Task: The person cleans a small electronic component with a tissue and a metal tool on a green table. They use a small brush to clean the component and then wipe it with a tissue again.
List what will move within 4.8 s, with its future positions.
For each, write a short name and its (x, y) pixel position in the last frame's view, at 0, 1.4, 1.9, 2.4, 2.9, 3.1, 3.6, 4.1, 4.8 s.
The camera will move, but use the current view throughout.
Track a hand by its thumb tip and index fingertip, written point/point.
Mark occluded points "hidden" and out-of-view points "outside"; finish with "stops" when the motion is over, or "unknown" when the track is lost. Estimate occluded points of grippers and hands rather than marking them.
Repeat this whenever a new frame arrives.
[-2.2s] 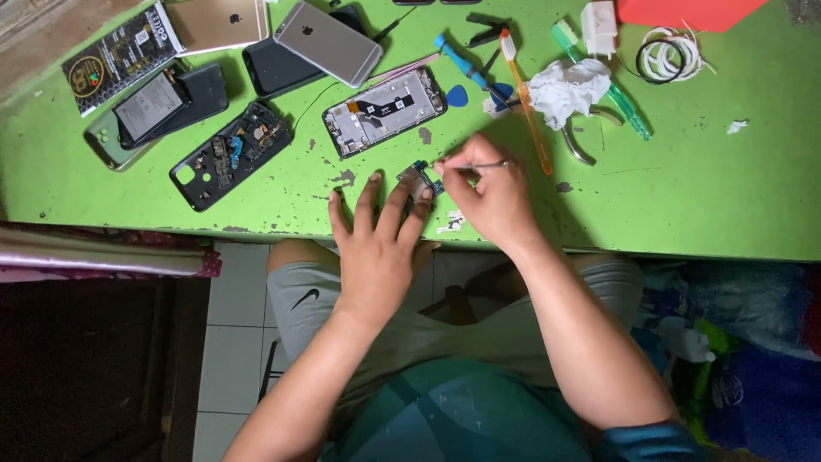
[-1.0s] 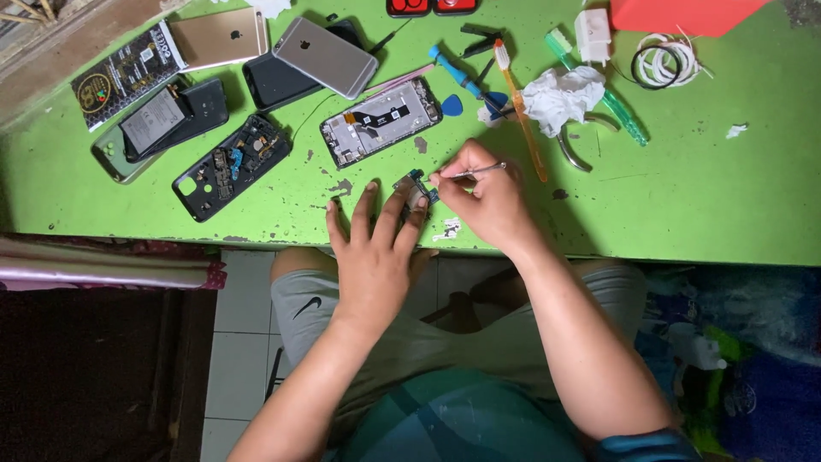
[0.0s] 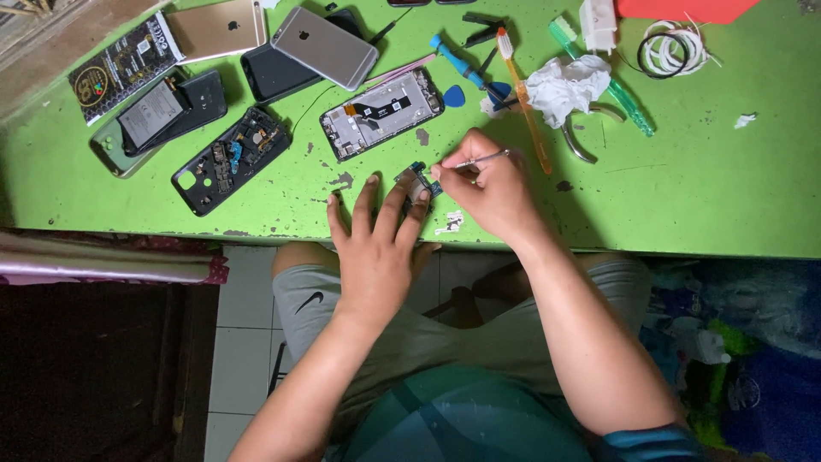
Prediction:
thin metal pick tool: (472, 162) (508, 153) (506, 153) (481, 191) stops
left hand: (430, 241)/(425, 192) (431, 241)/(401, 189) (436, 253)/(424, 202) (450, 258)/(429, 201) (450, 249)/(426, 193) (444, 240)/(427, 192) stops
right hand: (442, 170)/(445, 164) (472, 151)/(485, 149) (467, 151)/(481, 148) (446, 182)/(453, 183) (440, 185)/(448, 188) stops

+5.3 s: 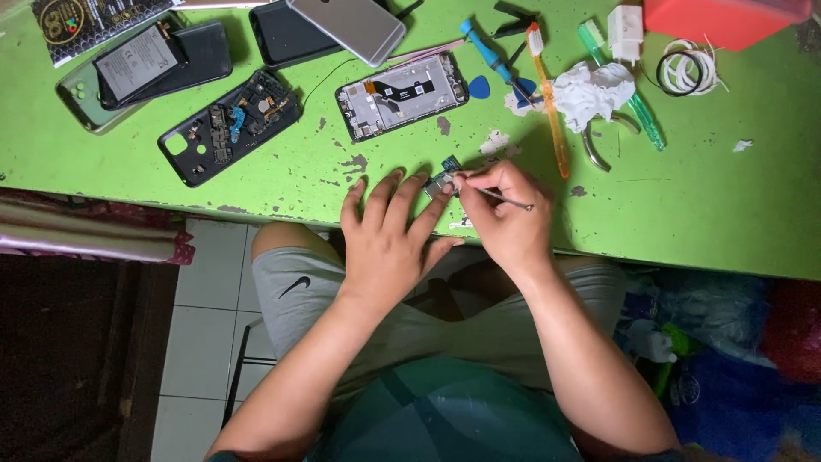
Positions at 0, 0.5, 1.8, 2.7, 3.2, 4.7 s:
small phone circuit board: (445, 180) (445, 181) (462, 196) (463, 191) (459, 186) hidden
thin metal pick tool: (496, 195) (497, 191) hidden hidden (518, 130) (688, 150)
crumpled white tissue: (593, 94) (593, 94) (431, 164) (443, 160) (570, 84) (619, 106)
left hand: (463, 235)/(451, 188) (464, 237)/(451, 189) (462, 250)/(453, 195) (460, 251)/(453, 200) (499, 245)/(451, 200) (563, 147)/(546, 141)
right hand: (458, 178)/(465, 185) (460, 177)/(470, 183) (462, 159)/(444, 171) (474, 158)/(454, 158) (559, 112)/(551, 105) (657, 128)/(657, 136)

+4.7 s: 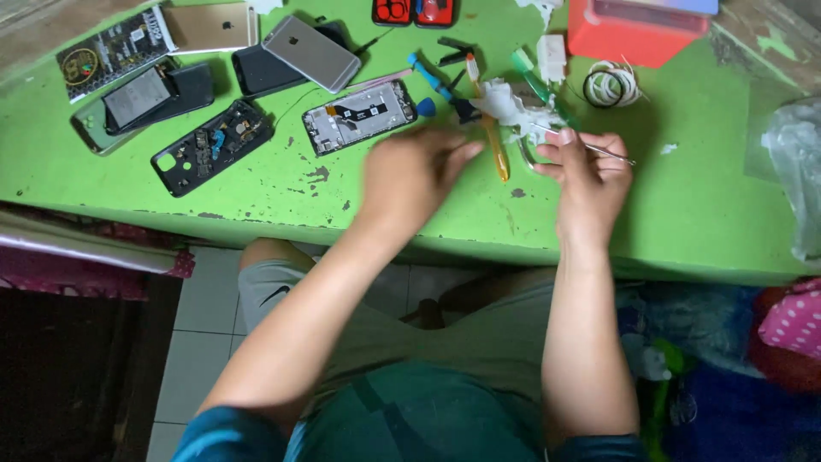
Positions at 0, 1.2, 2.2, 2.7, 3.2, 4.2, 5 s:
thin metal pick tool: (595, 148) (550, 168) (594, 165) (539, 164) (572, 162) (404, 140) (489, 84)
crumpled white tissue: (520, 110) (507, 133) (528, 130) (531, 116) stops
left hand: (477, 146)/(468, 144) (484, 122)/(490, 129) (513, 136)/(523, 129) outside/(362, 14) outside (385, 156)/(374, 153) (379, 151)/(372, 144)
right hand: (567, 130)/(571, 138) (527, 153)/(534, 155) (582, 147)/(580, 152) (522, 159)/(526, 161) (558, 153)/(556, 154) (379, 146)/(374, 143) (464, 73)/(436, 91)

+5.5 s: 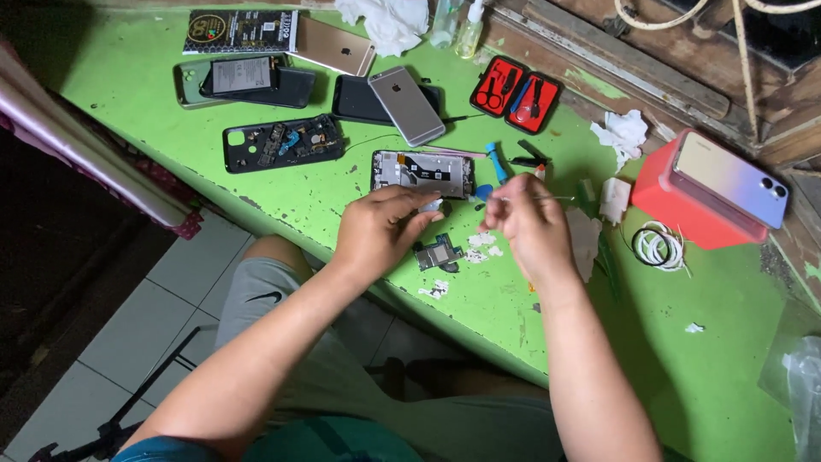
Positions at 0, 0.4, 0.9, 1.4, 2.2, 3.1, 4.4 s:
thin metal pick tool: (539, 198) (502, 191) (501, 195) (500, 197) (521, 184) (569, 172) (490, 211)
tiny translucent container: (431, 204) (431, 204) (432, 204) (433, 203) (463, 183) (432, 196) (433, 210)
left hand: (438, 212)/(439, 200) (439, 211)/(440, 197) (438, 209)/(441, 196) (438, 211)/(441, 197) (454, 188)/(462, 183) (431, 207)/(435, 193) (439, 215)/(437, 214)
right hand: (517, 177)/(495, 196) (487, 192)/(480, 187) (478, 197)/(474, 189) (475, 200)/(471, 191) (504, 184)/(499, 174) (553, 173)/(528, 169) (446, 213)/(444, 203)

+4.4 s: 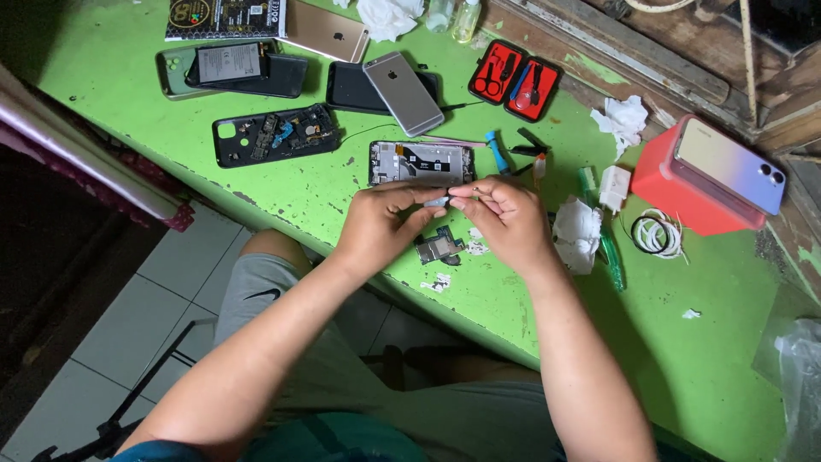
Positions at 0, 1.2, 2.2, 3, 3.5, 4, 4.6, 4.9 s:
thin metal pick tool: (494, 199) (586, 167) (559, 211) (495, 260) (491, 259) stops
tiny translucent container: (437, 200) hidden (473, 60) hidden hidden hidden hidden hidden
left hand: (443, 204)/(441, 203) (457, 46)/(459, 35) (431, 270)/(393, 279) (439, 317)/(439, 261) (439, 315)/(444, 259) (445, 311)/(453, 258) stops
right hand: (449, 202)/(447, 192) (596, 158)/(546, 159) (527, 204)/(520, 193) (461, 247)/(469, 246) stops

